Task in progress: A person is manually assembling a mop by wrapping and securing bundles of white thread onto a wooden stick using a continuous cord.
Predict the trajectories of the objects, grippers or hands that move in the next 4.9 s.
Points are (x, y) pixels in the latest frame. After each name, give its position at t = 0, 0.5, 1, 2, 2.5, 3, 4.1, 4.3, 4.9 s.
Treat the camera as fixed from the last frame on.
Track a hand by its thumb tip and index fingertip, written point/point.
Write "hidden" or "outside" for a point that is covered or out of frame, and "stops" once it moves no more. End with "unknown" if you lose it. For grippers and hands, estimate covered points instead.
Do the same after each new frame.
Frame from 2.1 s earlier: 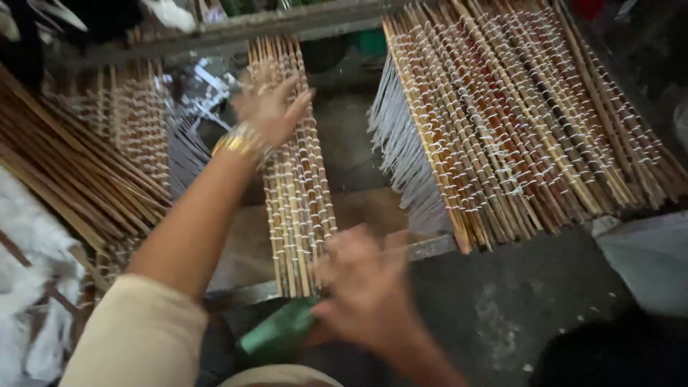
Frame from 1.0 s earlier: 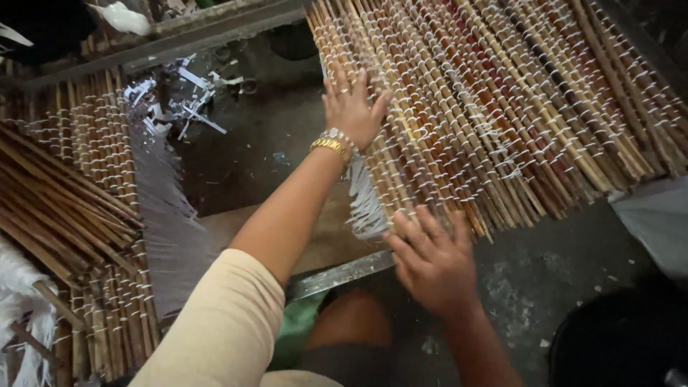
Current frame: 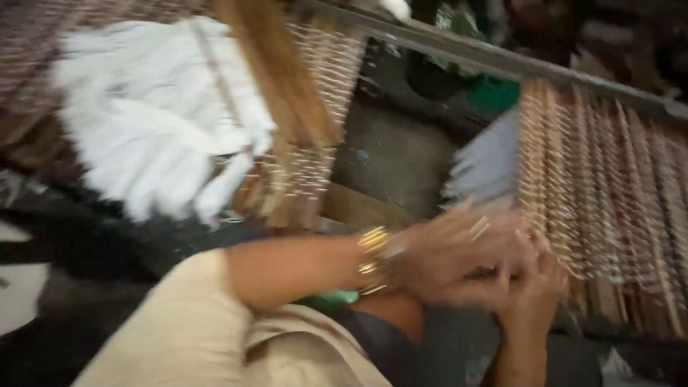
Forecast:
long wooden stick: (218, 77) (173, 165) (3, 377) (208, 332) (198, 329) (191, 342) (178, 356) (157, 371) (204, 346)
small bundle of white threads: (224, 188) (191, 263) outside (215, 376) (217, 371) outside outside outside outside
left hand: (504, 296)/(529, 268) outside/(162, 374) outside (249, 327)/(261, 316) (234, 334)/(244, 337) (205, 314)/(222, 329) (241, 330)/(254, 324) (214, 318)/(234, 317) (254, 345)/(255, 344)
right hand: (502, 263)/(518, 231) (235, 211)/(218, 185) (281, 362)/(283, 346) (273, 343)/(277, 326) (265, 334)/(282, 327) (265, 348)/(264, 338) (259, 359)/(267, 365) (242, 370)/outside (260, 340)/(295, 348)

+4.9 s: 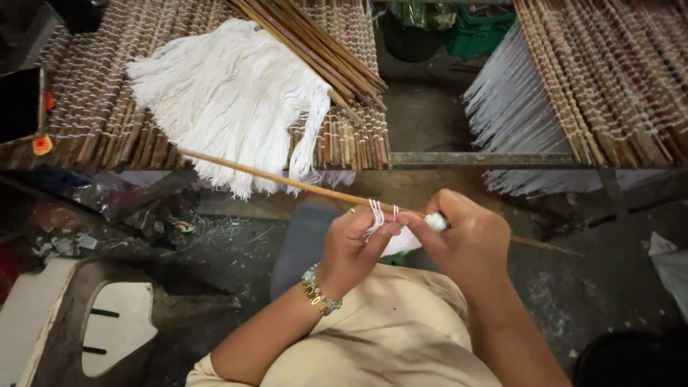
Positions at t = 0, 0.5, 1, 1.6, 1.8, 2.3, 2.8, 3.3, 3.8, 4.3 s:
long wooden stick: (382, 206) (419, 204) (420, 196) (405, 188) (399, 187) (414, 174) (432, 116) (353, 181) (336, 175) (325, 180)
small bundle of white threads: (409, 235) (399, 231) (403, 231) (394, 228) (386, 223) (396, 215) (412, 186) (379, 213) (393, 219) (409, 215)
left hand: (398, 223)/(398, 224) (344, 196)/(350, 198) (331, 189)/(336, 180) (329, 178)/(334, 193) (299, 163)/(305, 185) (259, 159)/(268, 167) (253, 215)/(270, 226) (342, 178)/(361, 170) (350, 188)/(363, 188) (403, 212)/(410, 204)
right hand: (405, 217)/(435, 222) (429, 212)/(442, 211) (442, 207)/(448, 202) (431, 197)/(433, 202) (418, 195)/(423, 196) (440, 182)/(450, 180) (470, 124)/(485, 121) (392, 197)/(393, 186) (421, 200)/(420, 186) (409, 203)/(422, 193)

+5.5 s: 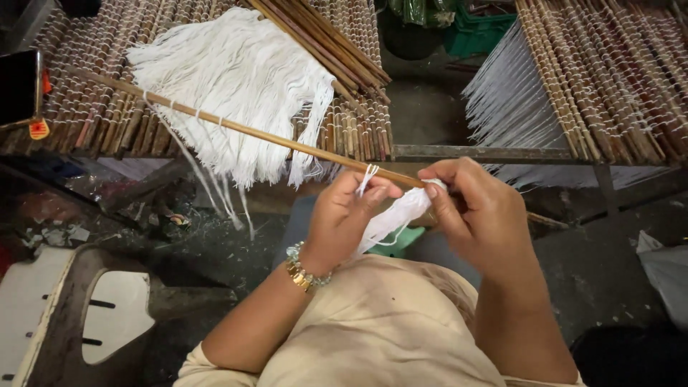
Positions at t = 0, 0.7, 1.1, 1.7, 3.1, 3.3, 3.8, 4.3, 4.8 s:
long wooden stick: (333, 157) (340, 168) (343, 170) (347, 157) (368, 155) (351, 168) (285, 161) (268, 163) (259, 152)
small bundle of white threads: (398, 215) (396, 214) (395, 217) (393, 212) (397, 191) (382, 208) (403, 209) (397, 220) (399, 217)
left hand: (389, 188)/(391, 185) (355, 193)/(359, 187) (343, 182)/(335, 177) (316, 164)/(335, 173) (364, 202)/(378, 193) (362, 166)/(382, 163) (384, 201)/(397, 194) (378, 191)/(391, 188) (375, 192)/(386, 192)
right hand: (429, 191)/(433, 191) (425, 193)/(431, 185) (422, 195)/(427, 184) (426, 185)/(431, 175) (417, 176)/(416, 162) (408, 188)/(405, 178) (436, 185)/(420, 179) (415, 193)/(429, 196) (415, 189)/(422, 192)

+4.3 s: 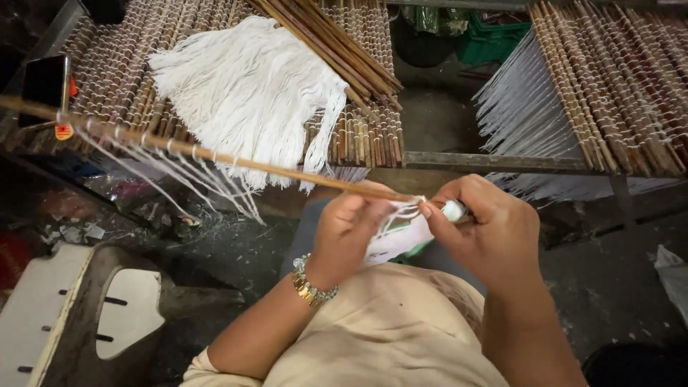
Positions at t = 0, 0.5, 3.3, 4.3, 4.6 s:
long wooden stick: (279, 171) (271, 160) (309, 158) (309, 156) (296, 158)
small bundle of white threads: (406, 231) (407, 228) (442, 230) (432, 223) (425, 229)
left hand: (387, 201)/(401, 198) (384, 202)/(395, 202) (432, 254)/(395, 275) (410, 205)/(409, 202) (412, 208)/(424, 207)
right hand: (425, 204)/(438, 207) (425, 200)/(432, 203) (483, 204)/(469, 208) (462, 202)/(454, 198) (442, 208)/(455, 208)

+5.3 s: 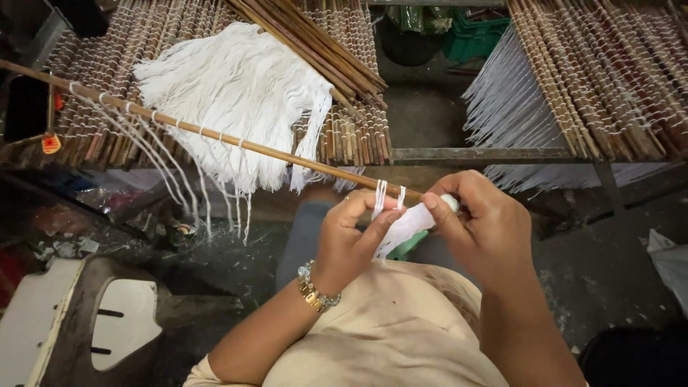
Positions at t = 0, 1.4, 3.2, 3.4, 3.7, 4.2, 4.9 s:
long wooden stick: (285, 157) (286, 159) hidden hidden (373, 136) (365, 142) (262, 166)
small bundle of white threads: (411, 223) (399, 233) hidden hidden (469, 207) (456, 215) (396, 225)
left hand: (394, 211)/(393, 207) (340, 187)/(342, 188) (322, 262)/(319, 259) (282, 209)/(288, 201) (266, 170)/(267, 129) (240, 158)/(233, 116) (384, 192)/(402, 205)

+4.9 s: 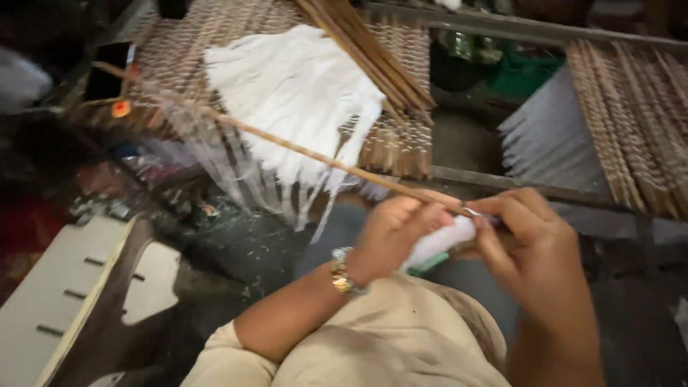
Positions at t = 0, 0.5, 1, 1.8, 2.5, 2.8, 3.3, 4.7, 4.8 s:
long wooden stick: (323, 160) (300, 139) (306, 128) (295, 135) (285, 110) (298, 113) (392, 91) (286, 116) (286, 114)
small bundle of white threads: (443, 239) (447, 233) (448, 233) (449, 244) (437, 234) (427, 229) (473, 217) (449, 216) (457, 218)
left hand: (437, 204)/(450, 220) (448, 215)/(457, 212) (418, 193)/(426, 201) (437, 207)/(448, 210) (384, 176)/(392, 200) (335, 150)/(347, 163) (327, 197)/(337, 218) (449, 216)/(443, 207) (451, 213)/(451, 209)
right hand: (481, 222)/(472, 209) (466, 215)/(472, 207) (475, 211)/(469, 198) (469, 207)/(482, 212) (462, 203)/(449, 192) (469, 203)/(466, 195) (541, 156)/(540, 158) (480, 201)/(471, 192) (484, 201)/(471, 191)

